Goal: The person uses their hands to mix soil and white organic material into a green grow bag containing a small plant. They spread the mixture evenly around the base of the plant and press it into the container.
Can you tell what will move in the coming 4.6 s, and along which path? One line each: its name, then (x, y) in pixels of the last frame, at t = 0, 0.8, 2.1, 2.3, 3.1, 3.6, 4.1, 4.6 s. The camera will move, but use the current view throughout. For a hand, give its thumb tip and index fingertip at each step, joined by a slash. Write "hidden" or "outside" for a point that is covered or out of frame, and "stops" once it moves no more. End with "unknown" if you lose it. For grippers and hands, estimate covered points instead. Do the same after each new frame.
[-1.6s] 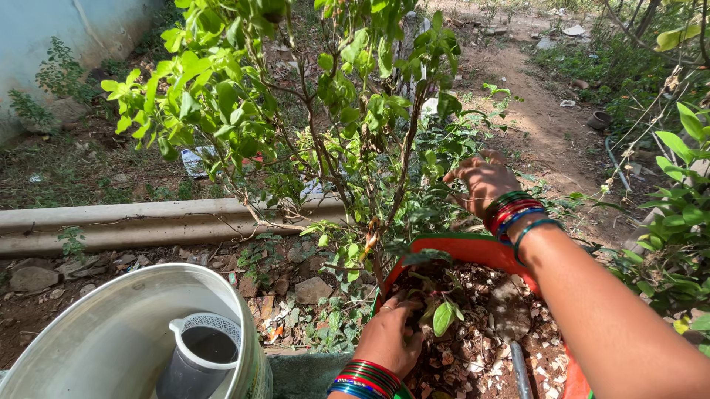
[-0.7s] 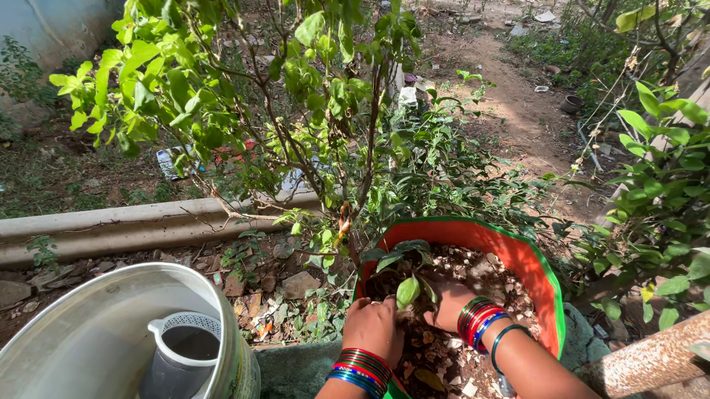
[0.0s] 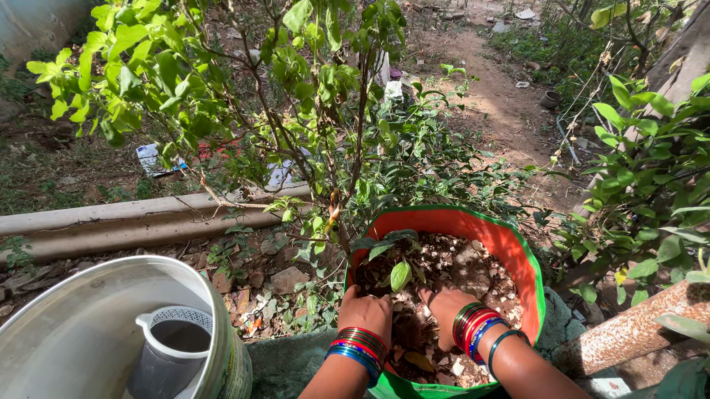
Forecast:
left hand: (378, 310)/(379, 308) (367, 312)/(372, 298) (374, 312)/(372, 313) (377, 317)/(374, 315) (388, 336)/(380, 325) (387, 335)/(377, 325) (390, 334)/(380, 319) (387, 332)/(376, 319)
right hand: (448, 347)/(429, 294) (423, 323)/(412, 305) (421, 328)/(405, 302) (419, 307)/(409, 292) (424, 320)/(423, 298) (444, 286)/(443, 282) (472, 266)/(464, 247) (481, 271)/(482, 257)

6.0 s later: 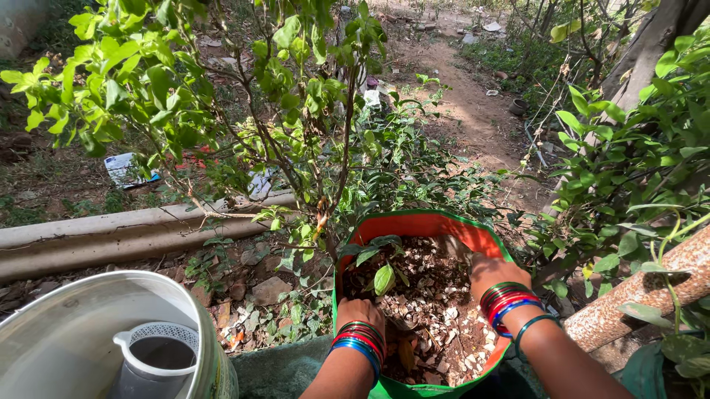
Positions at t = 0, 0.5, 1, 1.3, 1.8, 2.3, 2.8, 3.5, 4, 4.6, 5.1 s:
metal garden trowel with gray handle: (466, 259) (474, 258) (491, 264) (482, 265) (472, 268) (468, 277) (521, 288) (544, 306) (568, 300) (497, 302) (496, 309)
left hand: (375, 335)/(366, 329) (374, 325)/(369, 324) (374, 323)/(370, 320) (377, 324)/(370, 310) (373, 295)/(374, 300) (363, 298)/(362, 301) (361, 309)/(359, 307) (359, 323)/(359, 316) (371, 290)/(365, 295) (364, 283)/(362, 290) (366, 283)/(362, 290)
right hand: (483, 267)/(480, 264) (486, 268)/(490, 267) (487, 275)/(491, 276) (477, 280)/(483, 276) (471, 291)/(473, 293) (467, 293)/(467, 295) (471, 291)/(468, 288) (473, 306)/(461, 298) (469, 305)/(466, 294) (457, 308)/(442, 294) (463, 304)/(450, 290)

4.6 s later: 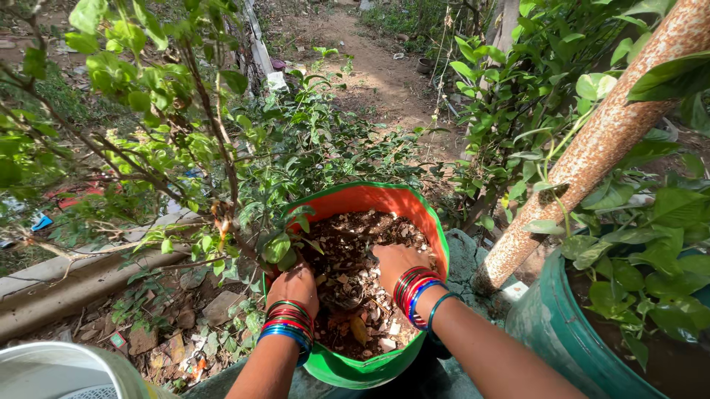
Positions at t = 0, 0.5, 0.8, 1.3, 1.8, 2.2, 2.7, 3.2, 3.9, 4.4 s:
metal garden trowel with gray handle: (372, 255) (378, 248) (382, 266) (421, 254) (420, 251) (413, 250) (398, 253) (413, 253) (407, 265) (401, 266)
left hand: (303, 272)/(304, 280) (305, 272)/(304, 279) (304, 283)/(304, 282) (307, 290)/(306, 286) (307, 288)/(304, 276) (304, 285)/(302, 276) (304, 281)/(302, 276) (307, 278)/(304, 282) (331, 309)/(314, 288) (325, 312)/(314, 287)
right hand: (393, 267)/(378, 259) (397, 262)/(383, 254) (403, 290)/(395, 282) (417, 281)/(425, 258) (416, 279)/(418, 256) (413, 278)/(418, 257) (399, 293)/(407, 268) (410, 296)/(423, 254) (397, 297)/(405, 285) (397, 298)/(403, 298)

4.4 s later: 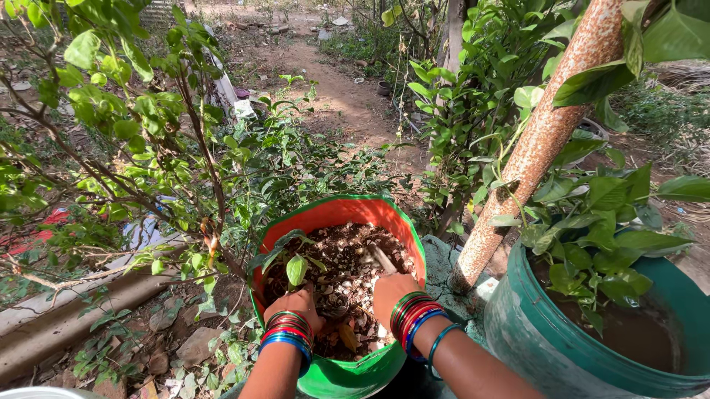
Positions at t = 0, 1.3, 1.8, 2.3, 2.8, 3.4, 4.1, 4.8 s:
metal garden trowel with gray handle: (387, 267) (383, 260) (383, 265) (388, 238) (371, 247) (381, 242) (359, 235) (359, 260)
left hand: (319, 320)/(306, 297) (313, 310)/(306, 305) (311, 308)/(303, 308) (310, 309)/(304, 309) (314, 316)/(303, 296) (310, 324)/(306, 293) (297, 319)/(300, 292) (294, 320)/(302, 293)
right hand: (386, 298)/(392, 298) (394, 286)/(394, 279) (390, 294)/(391, 280) (397, 268)/(398, 239) (392, 275)/(381, 239) (394, 266)/(382, 232) (378, 259)/(370, 249) (386, 274)/(367, 263)

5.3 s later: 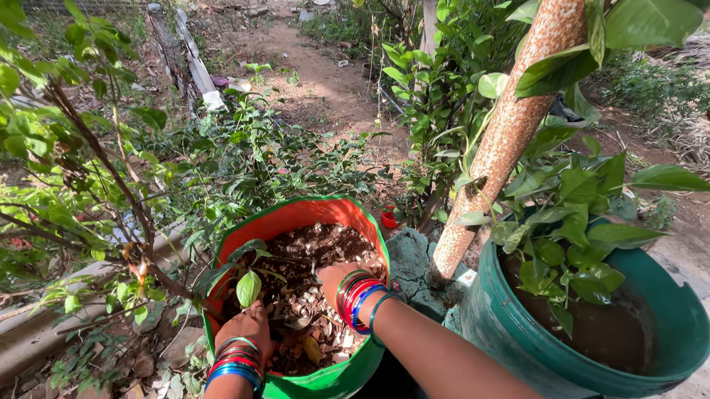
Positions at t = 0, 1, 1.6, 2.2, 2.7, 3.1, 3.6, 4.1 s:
metal garden trowel with gray handle: (317, 273) (354, 270) (344, 294) (371, 274) (330, 292) (362, 278) (340, 275) (346, 297)
left hand: (259, 321)/(256, 316) (259, 332)/(261, 303) (257, 337)/(260, 308) (254, 339)/(262, 299) (260, 325)/(262, 305) (254, 337)/(260, 306) (258, 335)/(261, 304) (257, 340)/(258, 313)
right hand: (339, 293)/(327, 279) (352, 292)/(354, 259) (331, 325)/(340, 290) (350, 311)/(356, 305) (316, 326)/(336, 291) (343, 317)/(357, 303) (323, 314)/(341, 279) (330, 327)/(348, 299)

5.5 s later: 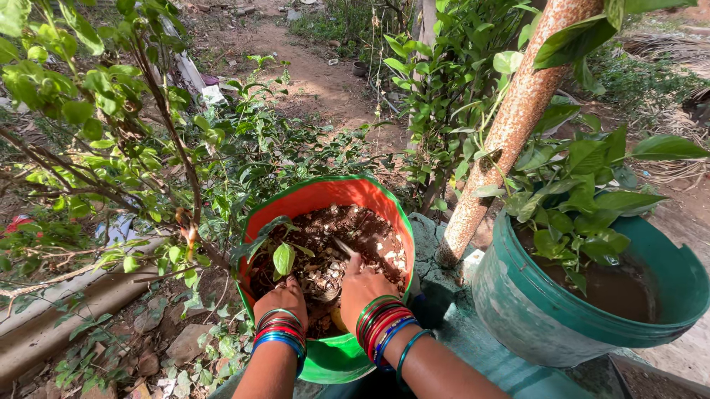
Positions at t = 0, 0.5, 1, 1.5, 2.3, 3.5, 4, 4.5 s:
metal garden trowel with gray handle: (352, 255) (384, 255) (389, 250) (364, 267) (393, 248) (374, 272) (370, 283) (370, 281)
right hand: (358, 295)/(361, 256) (366, 297)/(372, 289) (370, 286)/(377, 260) (335, 305)/(353, 263) (366, 277)/(369, 277) (352, 301)/(350, 297) stops

